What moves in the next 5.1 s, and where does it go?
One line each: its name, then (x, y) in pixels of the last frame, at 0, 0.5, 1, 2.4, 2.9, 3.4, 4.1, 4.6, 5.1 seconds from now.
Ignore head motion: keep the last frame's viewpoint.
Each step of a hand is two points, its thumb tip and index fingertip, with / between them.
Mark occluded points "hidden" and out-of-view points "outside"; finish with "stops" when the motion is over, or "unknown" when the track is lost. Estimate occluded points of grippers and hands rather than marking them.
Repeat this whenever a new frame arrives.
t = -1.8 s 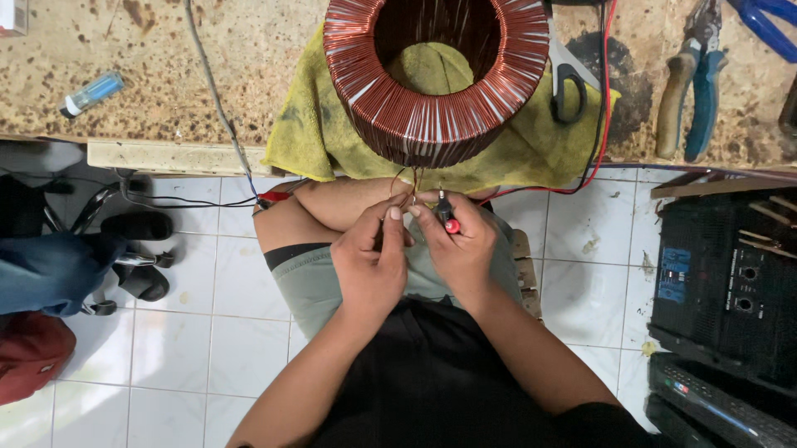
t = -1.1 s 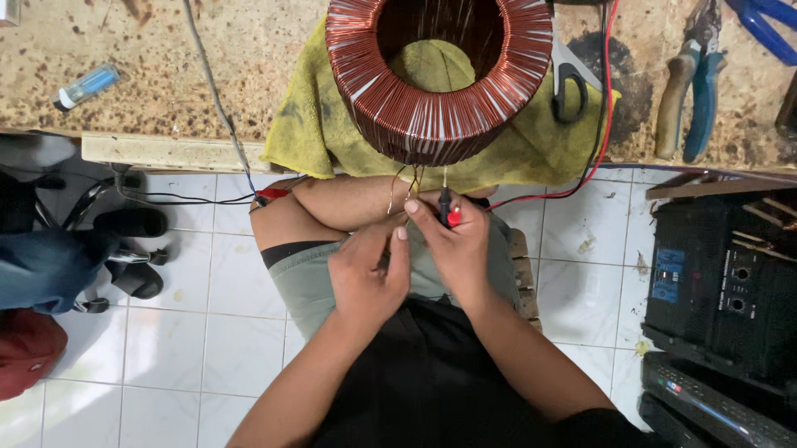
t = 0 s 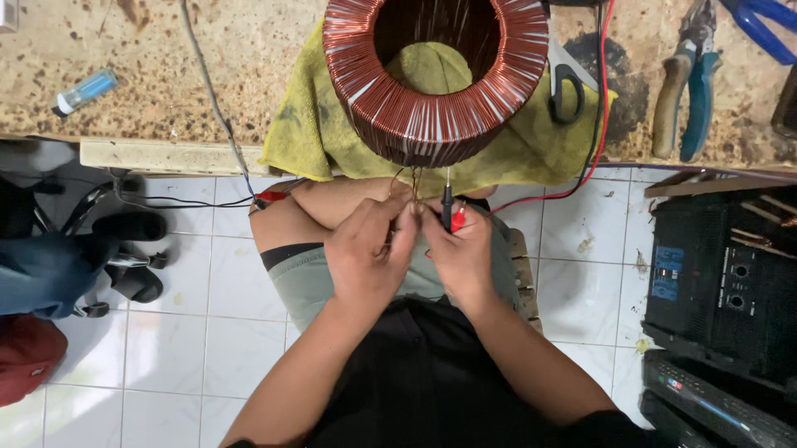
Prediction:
black multimeter probe: (447, 205) (454, 207) (470, 197) (404, 230) stops
red multimeter probe: (458, 220) (464, 222) (481, 211) (425, 255) (438, 238) (432, 235) (436, 243) (443, 230) (425, 220)
left hand: (409, 205)/(411, 196) (407, 230)/(406, 218) (405, 210)/(405, 201) (384, 212)/(389, 204) (376, 201)/(382, 210) stops
right hand: (415, 203)/(418, 220) (410, 208)/(421, 204) (438, 194)/(433, 205) (402, 240)/(406, 223) (440, 235)/(426, 223) (429, 231)/(416, 220) (431, 237)/(420, 227) (424, 216)/(420, 210) (422, 218)/(409, 212)

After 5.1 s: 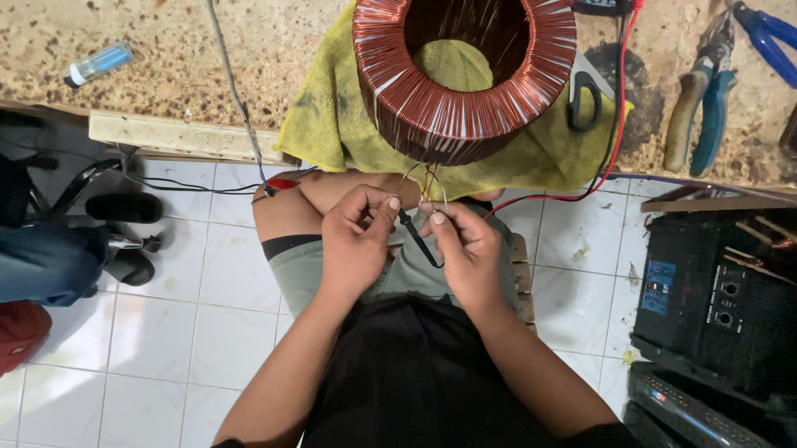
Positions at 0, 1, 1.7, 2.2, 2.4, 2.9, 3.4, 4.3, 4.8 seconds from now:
red multimeter probe: (438, 218) (446, 215) (460, 232) (485, 220) (475, 216) (435, 218) (441, 214) (450, 188) (449, 221)
right hand: (435, 215)/(423, 209) (443, 212)/(435, 207) (447, 199)/(440, 190) (467, 201)/(467, 182) (476, 215)/(468, 206) (432, 203)/(436, 204) (438, 208)/(442, 204) (447, 181)/(453, 177) (444, 216)/(439, 210)

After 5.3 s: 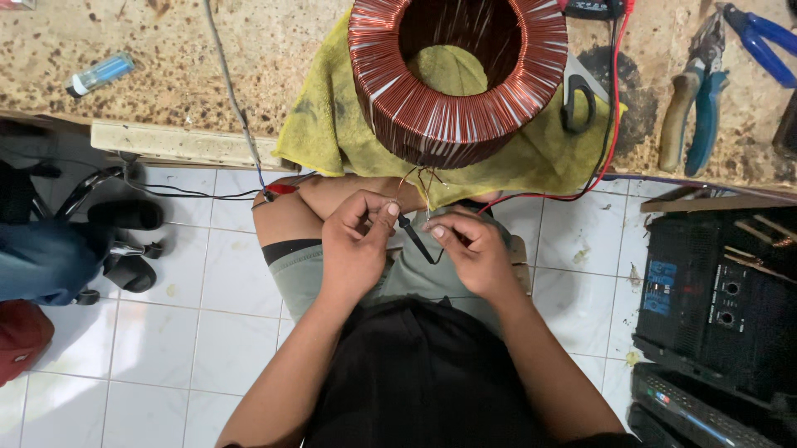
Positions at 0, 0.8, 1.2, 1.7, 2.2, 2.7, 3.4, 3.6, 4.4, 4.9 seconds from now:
red multimeter probe: (448, 231) (450, 233) (449, 234) (451, 234) (467, 229) (468, 226) (462, 227) stops
right hand: (432, 222)/(421, 221) (437, 225)/(430, 225) (439, 227)/(431, 230) (454, 227)/(445, 235) (469, 227)/(458, 235) (473, 226)/(462, 233) (467, 227)/(456, 234) (465, 228)/(454, 235) (463, 227)/(452, 234) (472, 225)/(455, 218)

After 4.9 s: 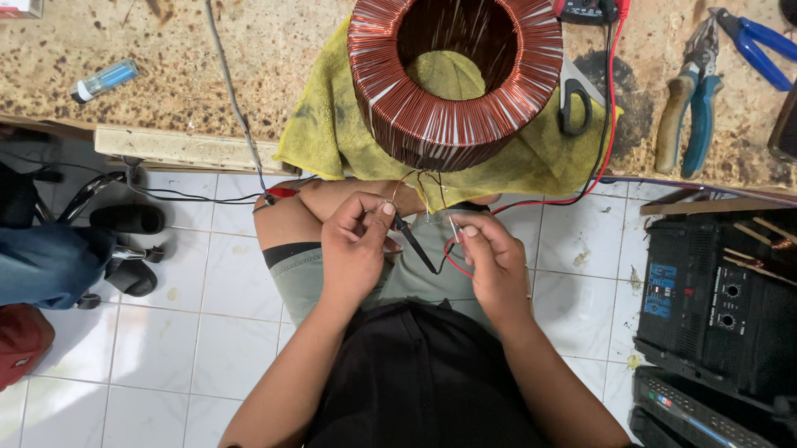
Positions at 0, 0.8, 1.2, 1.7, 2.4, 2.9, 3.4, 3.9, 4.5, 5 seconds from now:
red multimeter probe: (457, 235) (456, 235) (454, 238) (475, 213) (471, 227) (458, 238) stops
right hand: (470, 227)/(453, 220) (472, 226)/(463, 216) (462, 232)/(446, 223) (449, 200)/(452, 186) (441, 212)/(446, 220) (472, 234)/(456, 219) (457, 236)/(448, 232) (460, 232)/(442, 225) (468, 226)/(451, 221) (468, 234)/(455, 225)

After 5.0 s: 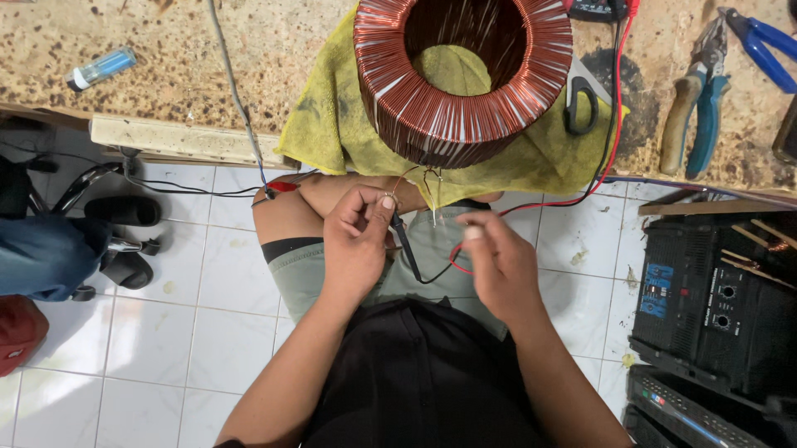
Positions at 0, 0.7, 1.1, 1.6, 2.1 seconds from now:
red multimeter probe: (461, 234) (440, 224) (449, 226) stops
right hand: (471, 233)/(458, 223) (434, 209)/(443, 211) (443, 215)/(450, 218) stops

